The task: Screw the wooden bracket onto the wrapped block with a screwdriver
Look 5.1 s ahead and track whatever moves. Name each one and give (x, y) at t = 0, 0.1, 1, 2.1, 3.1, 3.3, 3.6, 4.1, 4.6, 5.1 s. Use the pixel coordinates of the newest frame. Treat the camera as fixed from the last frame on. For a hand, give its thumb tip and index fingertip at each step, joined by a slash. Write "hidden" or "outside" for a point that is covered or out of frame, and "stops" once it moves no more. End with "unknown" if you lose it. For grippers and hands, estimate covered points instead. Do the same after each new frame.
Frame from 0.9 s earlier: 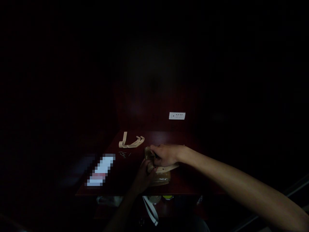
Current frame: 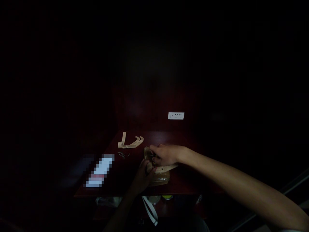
right hand: (154, 161)/(152, 154) (155, 161)/(152, 154) (155, 160)/(152, 155) (151, 158)/(155, 154) (150, 156)/(153, 153) (152, 155)/(152, 155) (149, 158)/(153, 153) (150, 158)/(152, 158) (154, 157)/(153, 157) (153, 157)/(152, 157)

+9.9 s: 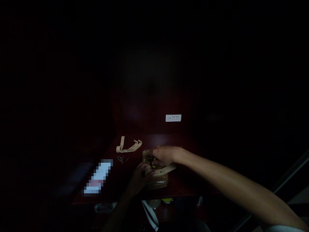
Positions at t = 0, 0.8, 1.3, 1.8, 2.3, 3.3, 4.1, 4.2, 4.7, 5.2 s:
left hand: (153, 172)/(151, 171) (153, 171)/(152, 171) (153, 171)/(151, 171) (153, 172)/(152, 170) (154, 175)/(152, 167) stops

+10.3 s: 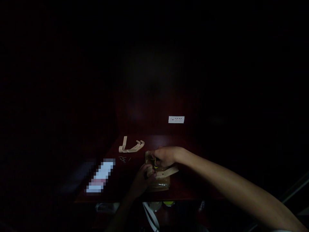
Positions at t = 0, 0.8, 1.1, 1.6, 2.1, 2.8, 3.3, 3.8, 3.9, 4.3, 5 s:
right hand: (158, 166)/(155, 163) (159, 166)/(154, 163) (158, 166)/(155, 163) (158, 167)/(154, 163) (156, 164)/(154, 159) (153, 160)/(153, 160) (154, 158)/(152, 156) (157, 159)/(151, 156) (156, 164)/(152, 161) (155, 166)/(155, 162) (159, 166)/(155, 164)

